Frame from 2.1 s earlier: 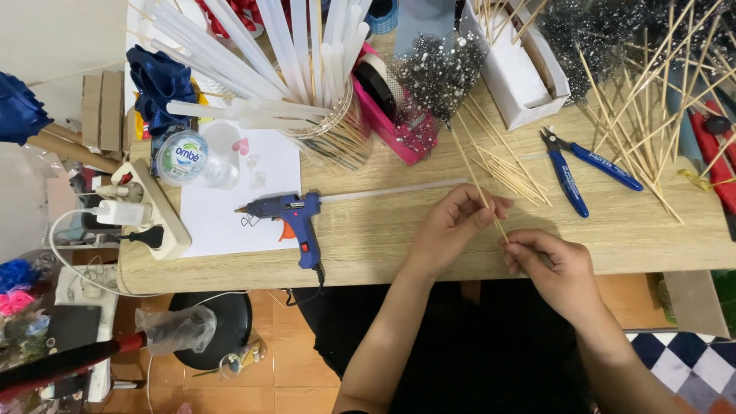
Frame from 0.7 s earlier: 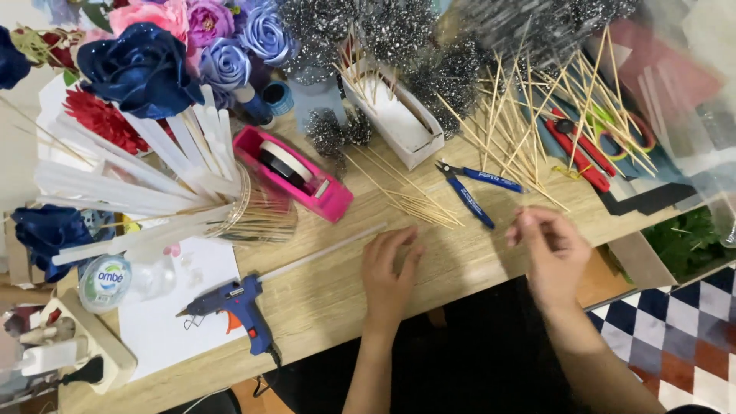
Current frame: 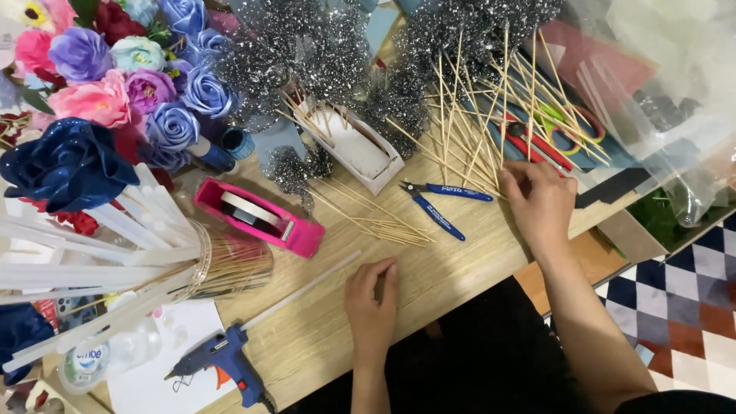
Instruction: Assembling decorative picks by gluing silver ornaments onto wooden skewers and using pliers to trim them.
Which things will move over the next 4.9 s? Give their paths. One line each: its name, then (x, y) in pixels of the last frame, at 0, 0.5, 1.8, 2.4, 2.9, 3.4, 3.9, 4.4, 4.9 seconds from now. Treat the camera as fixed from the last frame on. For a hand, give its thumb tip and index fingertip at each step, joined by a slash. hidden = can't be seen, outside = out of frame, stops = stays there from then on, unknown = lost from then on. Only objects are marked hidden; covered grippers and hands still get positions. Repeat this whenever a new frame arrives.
skewer pick with glittery black tulle bow: (308, 187) (308, 187) (362, 210) (334, 269) (337, 272) (340, 275) (315, 286) (278, 284) (302, 275)
left hand: (393, 270)/(399, 263) (358, 278)/(362, 277) (362, 292)/(357, 267) (330, 274)/(335, 263) (328, 272)/(340, 267) (367, 306)/(359, 292) (352, 311)/(345, 302) (333, 310)/(322, 299) (341, 305)/(333, 291)
right hand: (503, 172)/(506, 168) (406, 240)/(401, 232) (402, 266)/(406, 267) (393, 319)/(391, 316) (393, 318)/(391, 321) (384, 314)/(382, 321) (364, 309)/(364, 311) (378, 316)/(391, 319) (408, 251)/(407, 245)

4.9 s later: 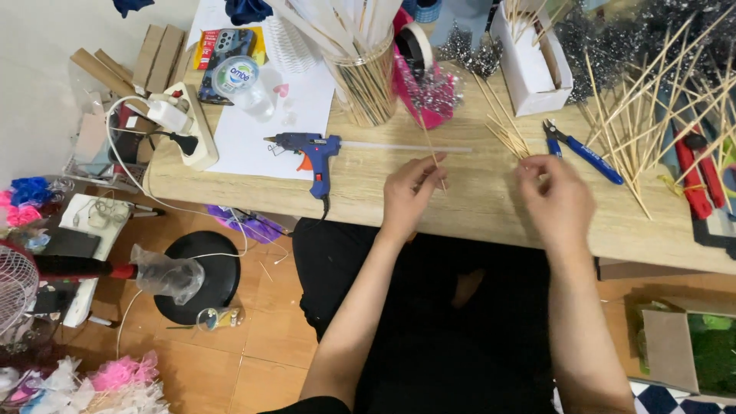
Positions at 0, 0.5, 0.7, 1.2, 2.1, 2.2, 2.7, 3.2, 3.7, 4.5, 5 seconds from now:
skewer pick with glittery black tulle bow: (424, 129) (416, 119) (417, 119) (414, 119) (276, 158) (223, 174) (177, 202) (174, 187) (177, 178) stops
short wooden skewer piece: hidden hidden (537, 159) (461, 193) (482, 160) stops
blue hot glue gun: (315, 147) (315, 147) (315, 147) (315, 147) (315, 147) (315, 147) (319, 142) (311, 164) (316, 174) stops
left hand: (440, 170)/(443, 154) (437, 170)/(440, 154) (434, 171)/(439, 154) (438, 167)/(439, 152) (327, 197)/(312, 178) (278, 199)/(271, 195) (238, 201)/(231, 201) (223, 194)/(225, 192) stops
right hand: (520, 173)/(522, 168) (536, 155)/(543, 155) (536, 149)/(543, 145) (459, 195)/(455, 188) (471, 153)/(473, 145) (414, 172)/(413, 166) (328, 169)/(342, 168) (326, 174)/(325, 176) (327, 189)/(326, 192) stops

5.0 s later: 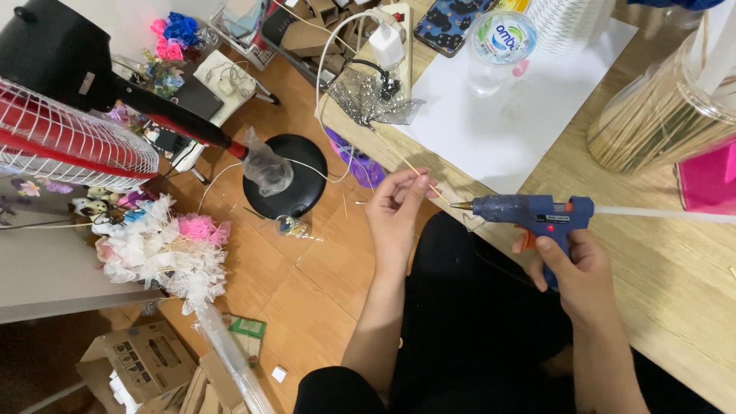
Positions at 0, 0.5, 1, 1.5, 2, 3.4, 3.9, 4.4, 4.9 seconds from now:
skewer pick with glittery black tulle bow: (381, 136) (372, 135) (369, 135) (366, 135) (361, 146) (638, 204) (633, 205) stops
short wooden skewer piece: outside outside outside outside outside outside (727, 308) (720, 303) (726, 305)
blue hot glue gun: (541, 214) (540, 216) (540, 216) (539, 216) (537, 142) (539, 154) stops
left hand: (426, 180)/(425, 172) (421, 179)/(422, 172) (417, 177)/(418, 171) (416, 178)/(416, 172) (416, 187)/(411, 175) (699, 265)/(684, 260) (691, 263)/(677, 258) (686, 258)/(671, 254) (690, 259)/(676, 257)
right hand: (541, 236)/(529, 223) (542, 238)/(531, 228) (541, 240)/(532, 226) (539, 241)/(531, 229) (527, 172)/(523, 176) (728, 321)/(733, 314) (715, 312)/(720, 309) (711, 311)/(716, 307) (718, 313)/(722, 310)

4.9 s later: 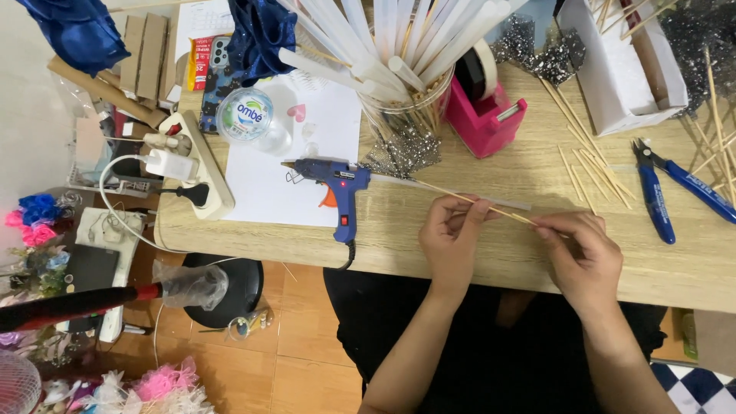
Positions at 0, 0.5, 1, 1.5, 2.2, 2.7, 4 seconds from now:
skewer pick with glittery black tulle bow: (421, 183) (420, 184) (420, 184) (423, 183) (420, 184) (419, 184) (390, 216)
short wooden skewer piece: (532, 222) (529, 222) (530, 223) (533, 224) (531, 224) (531, 227) (499, 245)
left hand: (484, 204)/(477, 207) (483, 205)/(475, 210) (483, 204)/(473, 211) (485, 205)/(479, 210) (481, 205)/(474, 208) (483, 205)/(474, 210) (459, 229)/(448, 235)
right hand: (539, 227)/(538, 224) (535, 227)/(535, 225) (534, 228)/(534, 227) (538, 228)/(540, 225) (536, 230)/(536, 228) (533, 230)/(533, 232) (496, 241)/(499, 241)

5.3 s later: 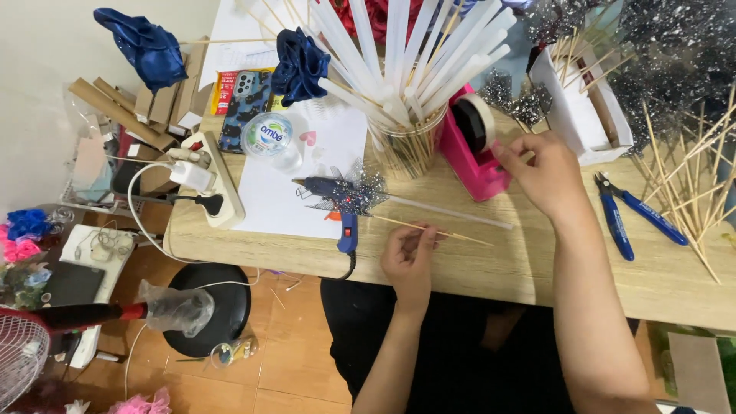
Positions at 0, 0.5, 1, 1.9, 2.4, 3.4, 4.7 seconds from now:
skewer pick with glittery black tulle bow: (377, 217) (378, 215) (381, 211) (381, 209) (380, 207) (407, 210) (397, 210)
short wooden skewer piece: (474, 240) (469, 242) (470, 248) (474, 263) (474, 263) (478, 293) (467, 292)
left hand: (433, 229)/(425, 231) (432, 230)/(425, 231) (435, 231)/(426, 231) (432, 237)/(425, 230) (432, 237)/(426, 228) (448, 255)/(445, 242) (436, 255)/(430, 234)
right hand: (492, 152)/(502, 158) (513, 160)/(517, 171) (521, 177)/(525, 186) (511, 172)/(517, 191) (505, 177)/(510, 197) (486, 281)/(494, 286) (464, 281)/(496, 271)

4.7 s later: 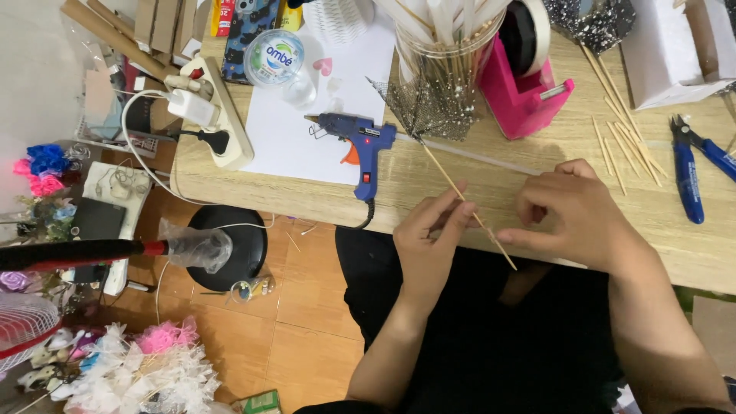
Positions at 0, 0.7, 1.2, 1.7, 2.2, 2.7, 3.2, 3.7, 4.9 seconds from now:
skewer pick with glittery black tulle bow: (428, 152) (435, 153) (446, 147) (443, 157) (398, 159) (400, 153) (405, 158) (431, 148) (435, 141)
short wooden skewer piece: (503, 251) (495, 260) (492, 242) (492, 242) (486, 250) (490, 261) (490, 267) (480, 254) (492, 249)
left hand: (470, 207)/(465, 182) (470, 207)/(477, 209) (476, 217)/(457, 200) (466, 208)/(451, 187) (455, 206)/(457, 200) (460, 211)/(460, 199) (461, 218)/(463, 198) (468, 220)/(469, 199) (482, 221)/(475, 221)
right hand: (497, 237)/(535, 228) (478, 232)/(480, 234) (474, 208)/(481, 217) (472, 212)/(480, 218) (477, 236)/(478, 239) (476, 236)/(478, 245) (477, 243)/(476, 251) (476, 236)/(473, 237) (484, 228)/(485, 232)

